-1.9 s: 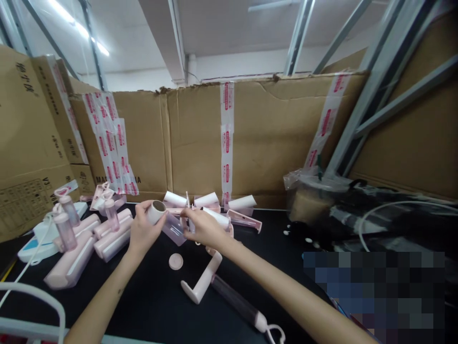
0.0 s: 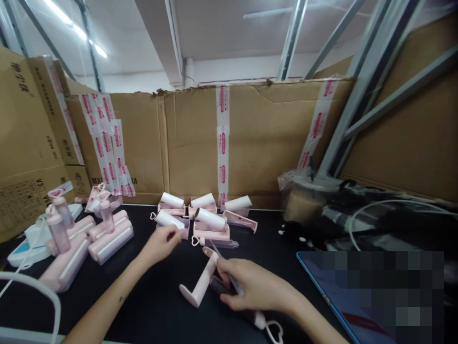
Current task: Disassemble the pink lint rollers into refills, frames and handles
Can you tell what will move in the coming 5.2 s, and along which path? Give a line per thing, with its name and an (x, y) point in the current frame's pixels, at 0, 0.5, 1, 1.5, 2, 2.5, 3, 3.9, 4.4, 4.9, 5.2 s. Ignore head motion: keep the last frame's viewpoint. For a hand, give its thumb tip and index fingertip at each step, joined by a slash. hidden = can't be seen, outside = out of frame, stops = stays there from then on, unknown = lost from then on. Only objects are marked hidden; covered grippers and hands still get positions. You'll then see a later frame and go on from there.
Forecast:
clear-handled screwdriver: (229, 272) (232, 256) (223, 257) (228, 263) (193, 239) (169, 223) (208, 220) (248, 236) (162, 244) (169, 233) hidden
pink roller frame: (203, 279) (203, 242) (199, 268) (217, 273) (270, 221) (161, 238) (173, 231) stops
clear handle with pink heart loop: (247, 310) (218, 271) (199, 256) (184, 244) (172, 235) (176, 271) (169, 248) (165, 243) (153, 251) (162, 235) (167, 235)
white lint refill roll: (114, 245) (114, 245) (114, 245) (114, 245) (114, 245) (114, 245) (114, 245) (117, 236) (119, 236) (122, 238) (141, 230)
pink roller frame: (110, 237) (110, 237) (110, 237) (110, 237) (110, 237) (110, 237) (110, 237) (112, 229) (115, 230) (116, 234) (138, 226)
clear handle with pink heart loop: (107, 213) (107, 213) (107, 213) (107, 213) (107, 213) (107, 213) (107, 213) (103, 208) (109, 215) (112, 214) (131, 262)
translucent roller cover: (116, 247) (116, 247) (116, 247) (116, 247) (116, 247) (116, 247) (116, 247) (119, 238) (121, 239) (125, 241) (144, 232)
left hand: (182, 231)/(180, 238) (205, 263)/(209, 243) (203, 269)/(207, 255) (222, 286)/(213, 289) (171, 243)/(173, 237) (172, 276)/(175, 273) (172, 252)/(176, 248) (120, 235)/(101, 226) (120, 239)/(109, 229) (120, 235)/(113, 232) (137, 236)/(139, 227)
right hand: (228, 302)/(227, 286) (208, 268)/(223, 263) (201, 291)/(201, 241) (203, 278)/(205, 266) (252, 222)/(255, 214) (165, 247)/(164, 230) (204, 217)/(203, 208) (239, 228)/(232, 229) (156, 258)/(163, 248) (163, 243)/(164, 235) (186, 222)/(183, 220)

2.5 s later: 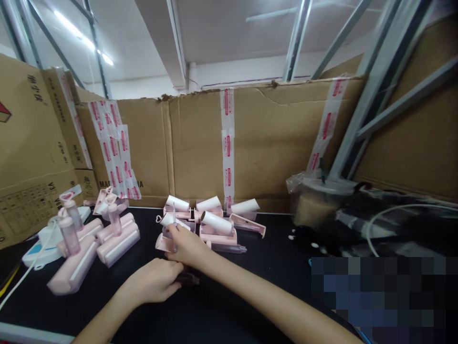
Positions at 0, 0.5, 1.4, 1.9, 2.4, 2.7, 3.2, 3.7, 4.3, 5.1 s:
clear-handled screwdriver: (175, 227) (214, 225) (257, 242) (168, 249) (175, 238) hidden hidden hidden hidden (274, 253)
pink roller frame: (167, 243) (179, 235) stops
clear handle with pink heart loop: (182, 277) (176, 253) (171, 249) (159, 256) (168, 240) (172, 239) stops
white lint refill roll: (122, 247) (122, 247) (124, 240) (126, 239) (129, 242) (148, 234) (234, 241) (235, 297) (185, 217) (200, 247)
pink roller frame: (117, 239) (117, 239) (119, 233) (122, 234) (123, 237) (145, 230) (224, 251) (215, 293) (186, 231) (205, 261)
clear handle with pink heart loop: (114, 216) (114, 216) (111, 212) (117, 219) (118, 218) (138, 268) (192, 280) (182, 296) (189, 270) (224, 285)
translucent roller cover: (123, 249) (123, 249) (126, 242) (127, 243) (131, 245) (150, 237) (239, 240) (240, 297) (266, 258) (255, 258)
left hand: (179, 282)/(182, 278) (178, 257)/(183, 253) (127, 238)/(109, 230) (127, 243)/(116, 233) (127, 239)/(120, 236) (143, 240)/(145, 231) (205, 240)/(199, 217) (216, 297)/(217, 290) (189, 229)/(196, 233) (182, 239)/(215, 243)
right hand: (171, 252)/(170, 234) (210, 222)/(209, 213) (247, 234)/(240, 234) (163, 263)/(169, 252) (169, 248)/(170, 239) (192, 227)/(189, 225) (241, 233)/(228, 218) (226, 266)/(214, 247) (282, 267)/(268, 244) (253, 235)/(248, 250)

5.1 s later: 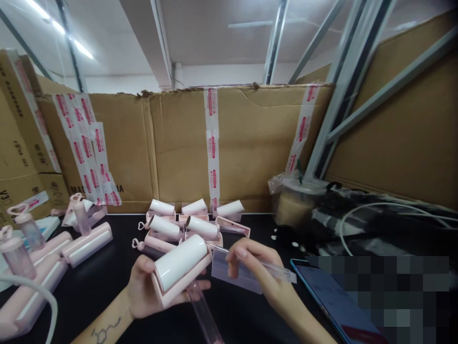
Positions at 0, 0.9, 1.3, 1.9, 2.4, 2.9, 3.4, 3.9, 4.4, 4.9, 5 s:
clear-handled screwdriver: (259, 265) (217, 304) (211, 317) (211, 276) (229, 287) (204, 285) (216, 277) (220, 273) (217, 273) (236, 267) (246, 243)
white lint refill roll: (181, 261) (168, 300) (165, 293) (168, 298) (159, 271) (159, 250) (170, 276) (172, 279) (170, 279) (167, 269) (162, 255)
pink roller frame: (186, 279) (180, 306) (177, 296) (184, 298) (202, 284) (191, 303) (195, 310) stops
clear handle with pink heart loop: (205, 317) (204, 309) (213, 305) (230, 298) (244, 292) (232, 301) hidden hidden hidden (228, 302) (228, 302)
translucent roller cover: (240, 272) (234, 264) stops
round pink end cap: hidden hidden hidden (171, 261) (149, 241) (165, 237) (194, 275) (198, 280) (196, 278) (213, 263) (229, 243)
left hand: (160, 255)/(198, 254) (179, 255)/(183, 265) (179, 254)/(179, 262) (183, 254)/(181, 256) (155, 237)/(158, 242) (171, 245)/(162, 231) (184, 278)/(193, 261) (188, 280)/(195, 270) (185, 281)/(194, 275) (181, 270)/(183, 254) (174, 255)/(166, 235)
right hand: (237, 245)/(232, 262) (201, 284)/(199, 298) (193, 291)/(192, 301) (192, 278)/(208, 277) (199, 271)/(216, 280) (190, 277)/(196, 277) (199, 283)/(192, 261) (205, 285)/(196, 267) (203, 291)/(197, 269) (223, 274)/(213, 254) (232, 256)/(225, 238)

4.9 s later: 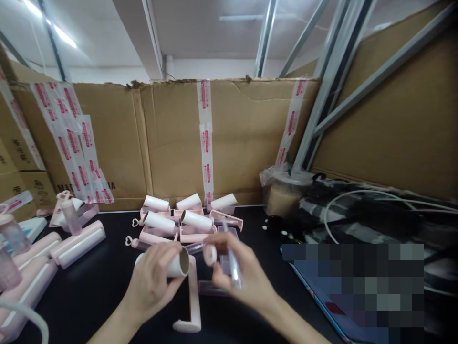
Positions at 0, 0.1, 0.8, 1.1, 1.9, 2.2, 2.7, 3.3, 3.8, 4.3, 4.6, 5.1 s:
clear-handled screwdriver: (232, 256) (241, 233) (231, 251) (234, 258) (244, 233) (239, 240) (251, 229) (238, 259) (233, 272) (242, 270) (241, 268) (245, 274)
white lint refill roll: (165, 263) (159, 249) (183, 245) (185, 250) (170, 234) (184, 242) (235, 238) (234, 241) (232, 246) stops
pink roller frame: (194, 296) (194, 296) (194, 296) (194, 296) (194, 296) (194, 296) (194, 296) (211, 293) (186, 268) (180, 263) (186, 268) (191, 280)
clear handle with pink heart loop: (222, 288) (222, 288) (222, 288) (222, 288) (222, 288) (222, 288) (228, 291) (209, 325) hidden hidden hidden hidden
round pink end cap: (210, 254) (224, 234) hidden hidden hidden hidden hidden hidden hidden hidden hidden hidden
round pink end cap: hidden hidden (210, 247) (214, 255) (225, 235) (227, 244) (232, 260) hidden hidden hidden hidden hidden
left hand: (178, 262)/(180, 247) (171, 249)/(162, 230) (168, 240)/(169, 233) (169, 243)/(170, 232) (159, 232)/(162, 221) (172, 242)/(173, 225) (198, 295)/(189, 263) (191, 297)/(204, 287) (185, 278)/(193, 266) (185, 273)/(170, 229) (180, 269)/(176, 227) (183, 279)/(188, 269)
right hand: (219, 264)/(210, 245) (228, 246)/(221, 229) (211, 253)/(209, 238) (215, 257)/(214, 245) (229, 246)/(225, 230) (218, 240)/(212, 223) (237, 236)/(237, 227) (221, 276)/(207, 240) (211, 280)/(208, 265) (224, 261)/(220, 267) (222, 253)/(219, 267) (232, 250)/(222, 275)

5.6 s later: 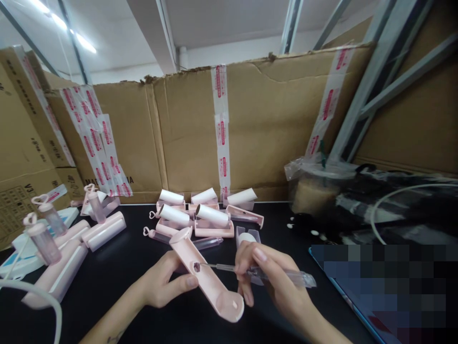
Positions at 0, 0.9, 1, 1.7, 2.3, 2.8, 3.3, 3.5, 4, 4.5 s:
clear-handled screwdriver: (266, 274) (287, 249) (290, 256) (318, 260) (238, 237) (276, 222) (310, 241) (307, 279) (274, 251) (259, 250)
white lint refill roll: (247, 240) (247, 240) (247, 240) (247, 240) (262, 233) (269, 230) (281, 229) stops
pink roller frame: (205, 274) (198, 258) (196, 249) (288, 274) (232, 253) (264, 242) (271, 241) stops
clear handle with pink heart loop: hidden hidden hidden (231, 326) (217, 320) (276, 282) (276, 267) (262, 255) stops
translucent roller cover: (248, 241) (248, 241) (248, 241) (248, 241) (244, 270) (265, 253) (282, 238) (283, 239) stops
white lint refill roll: (106, 233) (106, 233) (106, 233) (106, 233) (106, 233) (106, 233) (106, 233) (106, 233) (118, 233) (230, 282)
pink roller frame: (102, 226) (102, 226) (102, 226) (102, 226) (102, 226) (102, 226) (102, 226) (102, 226) (116, 226) (227, 261)
clear handle with pink heart loop: (96, 204) (96, 204) (96, 204) (96, 204) (96, 204) (96, 204) (96, 204) (96, 204) (124, 200) (239, 217)
translucent roller cover: (107, 236) (107, 236) (107, 236) (107, 236) (107, 236) (107, 236) (107, 236) (107, 236) (120, 236) (231, 289)
left hand: (197, 275)/(202, 272) (197, 264)/(194, 263) (197, 259)/(192, 260) (220, 308)/(243, 295) (228, 323)/(233, 315) (283, 295)/(289, 284) (251, 265)/(254, 240) (152, 214)/(149, 207) (119, 225)/(113, 223) (224, 276)/(216, 241)
right hand: (254, 250)/(241, 273) (283, 229)/(250, 238) (270, 248)/(244, 245) (280, 251)/(291, 259) (237, 262)/(231, 245) (263, 240)/(267, 233) (282, 236)/(280, 230) (276, 256)/(266, 259) (248, 241)/(232, 234) (226, 241)/(224, 231)

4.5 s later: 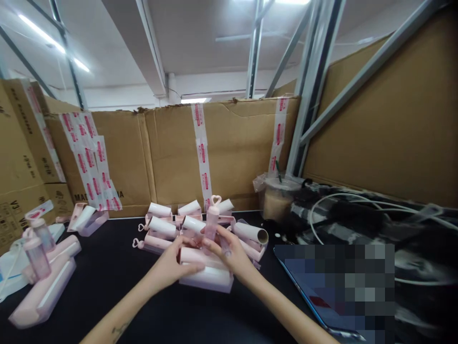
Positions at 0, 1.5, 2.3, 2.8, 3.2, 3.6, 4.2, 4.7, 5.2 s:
clear-handled screwdriver: (225, 246) (239, 245) (229, 262) (197, 274) (194, 281) (212, 259) (230, 254) (248, 244) (211, 285)
white lint refill roll: (206, 276) (187, 257) (181, 285) (172, 295) (171, 285) (173, 286) (194, 250) (176, 237) (156, 252)
pink roller frame: (204, 259) (195, 268) (194, 292) (185, 294) (185, 286) (188, 284) (210, 254) (220, 256) (191, 306)
clear handle with pink heart loop: (212, 222) (215, 297) (225, 296) (217, 290) (210, 285) (204, 281) (226, 272) (244, 264) (229, 323)
translucent roller cover: (206, 281) (197, 252) stops
left hand: (201, 270)/(196, 243) (177, 258)/(196, 252) (188, 257)/(195, 253) (182, 252)/(184, 263) (180, 251)/(176, 257) (181, 253)/(179, 252) (196, 231)/(188, 228) (179, 228)/(173, 210) (165, 234)/(161, 226)
right hand: (201, 241)/(201, 234) (232, 231)/(220, 242) (217, 252)/(210, 264) (203, 283)/(194, 291) (199, 289)/(193, 298) (195, 284)/(208, 263) (215, 244)/(223, 247) (232, 236)/(233, 240) (191, 282)/(201, 276)

